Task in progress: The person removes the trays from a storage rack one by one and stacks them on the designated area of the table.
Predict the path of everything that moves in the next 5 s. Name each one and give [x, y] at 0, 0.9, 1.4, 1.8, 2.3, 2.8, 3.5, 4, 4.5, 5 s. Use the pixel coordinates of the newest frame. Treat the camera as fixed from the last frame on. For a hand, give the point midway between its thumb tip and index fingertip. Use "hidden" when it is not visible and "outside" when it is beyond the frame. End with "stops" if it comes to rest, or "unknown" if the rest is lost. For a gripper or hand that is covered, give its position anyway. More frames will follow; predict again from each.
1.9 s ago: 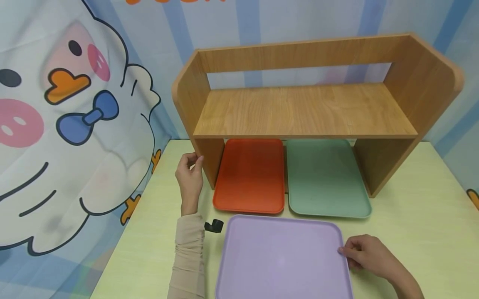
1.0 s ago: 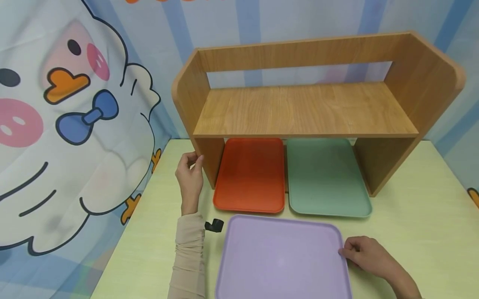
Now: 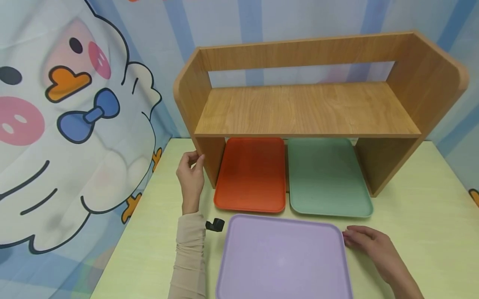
green tray: [326, 173] [326, 173] [326, 173] [326, 173] [326, 173] [327, 173] [329, 173] [329, 171] [324, 172] [316, 176]

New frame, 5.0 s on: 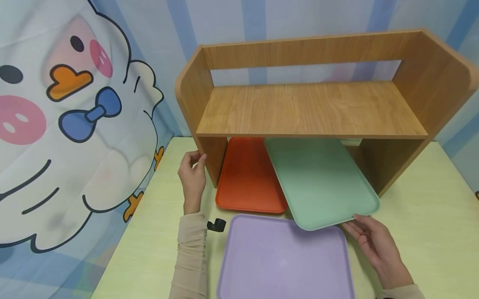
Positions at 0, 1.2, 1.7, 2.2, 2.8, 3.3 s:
green tray: [319, 177] [307, 188] [302, 194] [296, 202] [291, 210] [289, 218]
right hand: [344, 210] [344, 214] [344, 218] [341, 221] [338, 223] [338, 224]

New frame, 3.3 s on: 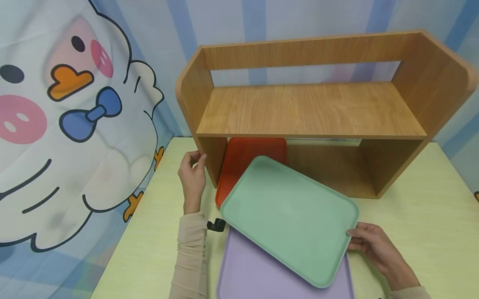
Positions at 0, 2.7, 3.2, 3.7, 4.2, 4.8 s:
green tray: [289, 218] hidden [288, 259] stops

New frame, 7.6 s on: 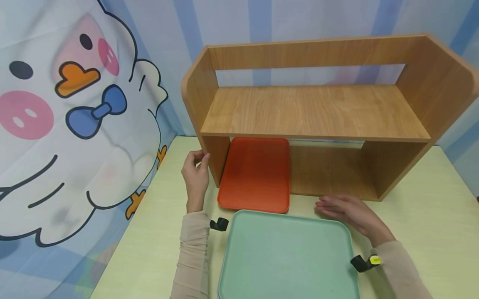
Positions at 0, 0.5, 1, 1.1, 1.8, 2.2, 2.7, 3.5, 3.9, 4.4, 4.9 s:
orange tray: [257, 172] [257, 172] [257, 172] [257, 172] [257, 172] [257, 172] [257, 172] [256, 172] [257, 170] [260, 169] [267, 173]
right hand: [315, 195] [309, 193] [301, 193] [299, 193] [287, 196] [283, 196] [282, 197] [282, 196] [283, 193] [288, 189] [300, 190]

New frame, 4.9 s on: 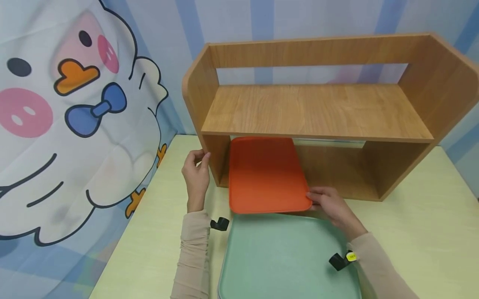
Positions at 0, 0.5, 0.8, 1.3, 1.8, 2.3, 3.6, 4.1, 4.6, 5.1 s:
orange tray: [267, 173] [274, 178] [276, 180] [281, 189] [282, 200] [283, 216] [287, 248] [289, 255] [293, 259] [293, 260]
right hand: [300, 189] [311, 188] [316, 188] [323, 189] [326, 193] [325, 197] [320, 207] [319, 210] stops

